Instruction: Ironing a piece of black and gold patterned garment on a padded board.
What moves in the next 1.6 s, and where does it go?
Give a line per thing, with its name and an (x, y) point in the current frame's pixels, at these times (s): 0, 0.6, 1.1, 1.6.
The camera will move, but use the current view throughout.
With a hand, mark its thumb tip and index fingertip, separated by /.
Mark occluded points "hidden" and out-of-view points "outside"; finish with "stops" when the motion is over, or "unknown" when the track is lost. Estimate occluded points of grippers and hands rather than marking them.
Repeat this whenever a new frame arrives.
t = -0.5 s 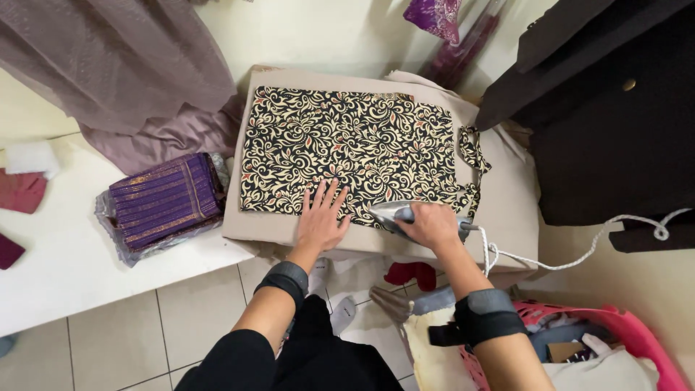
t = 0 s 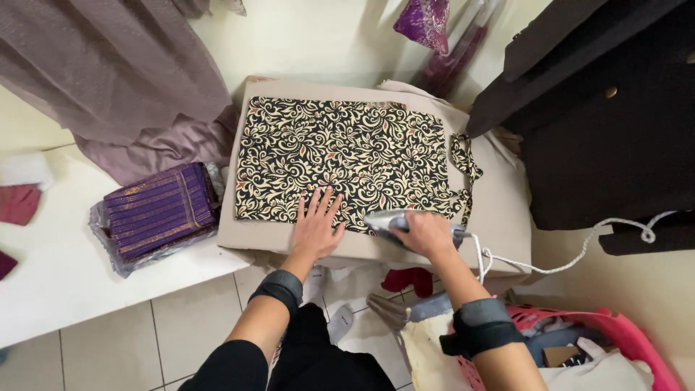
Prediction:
silver and blue clothes iron: (410, 228) (419, 209) (426, 177) (430, 155)
left hand: (343, 224)/(341, 196) (369, 213)/(367, 184) (372, 199)/(370, 172) (372, 172)/(371, 147)
right hand: (394, 233)/(412, 228) (416, 189)/(430, 196) (425, 159)/(439, 168) (429, 138)/(442, 149)

